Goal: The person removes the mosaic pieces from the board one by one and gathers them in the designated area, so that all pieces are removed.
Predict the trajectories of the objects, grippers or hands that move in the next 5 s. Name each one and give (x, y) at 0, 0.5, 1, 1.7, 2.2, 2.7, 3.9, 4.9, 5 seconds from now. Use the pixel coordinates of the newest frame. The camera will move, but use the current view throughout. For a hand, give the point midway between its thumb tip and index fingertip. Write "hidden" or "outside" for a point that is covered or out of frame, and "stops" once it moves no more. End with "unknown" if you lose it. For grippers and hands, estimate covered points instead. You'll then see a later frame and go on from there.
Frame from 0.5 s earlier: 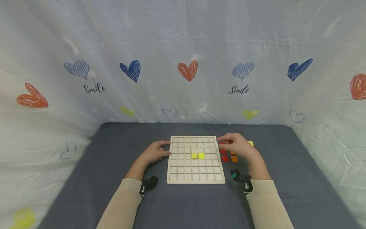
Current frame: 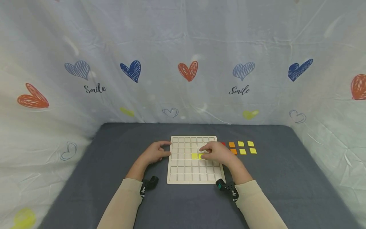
yellow square mosaic tile: (194, 156) (195, 156) (195, 156) (211, 153) (227, 149) (236, 149) (245, 159) stops
right hand: (199, 155) (195, 157) (196, 157) (213, 154) (227, 150) (238, 151) (246, 158) (218, 148) (213, 149)

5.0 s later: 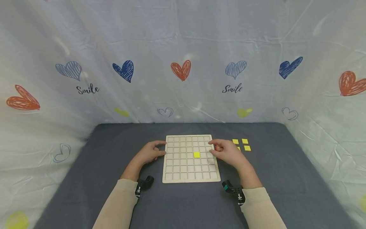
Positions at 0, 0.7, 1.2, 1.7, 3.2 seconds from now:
yellow square mosaic tile: (197, 155) (197, 155) (197, 155) (202, 149) (247, 149)
right hand: (208, 148) (197, 156) (197, 155) (204, 150) (249, 150)

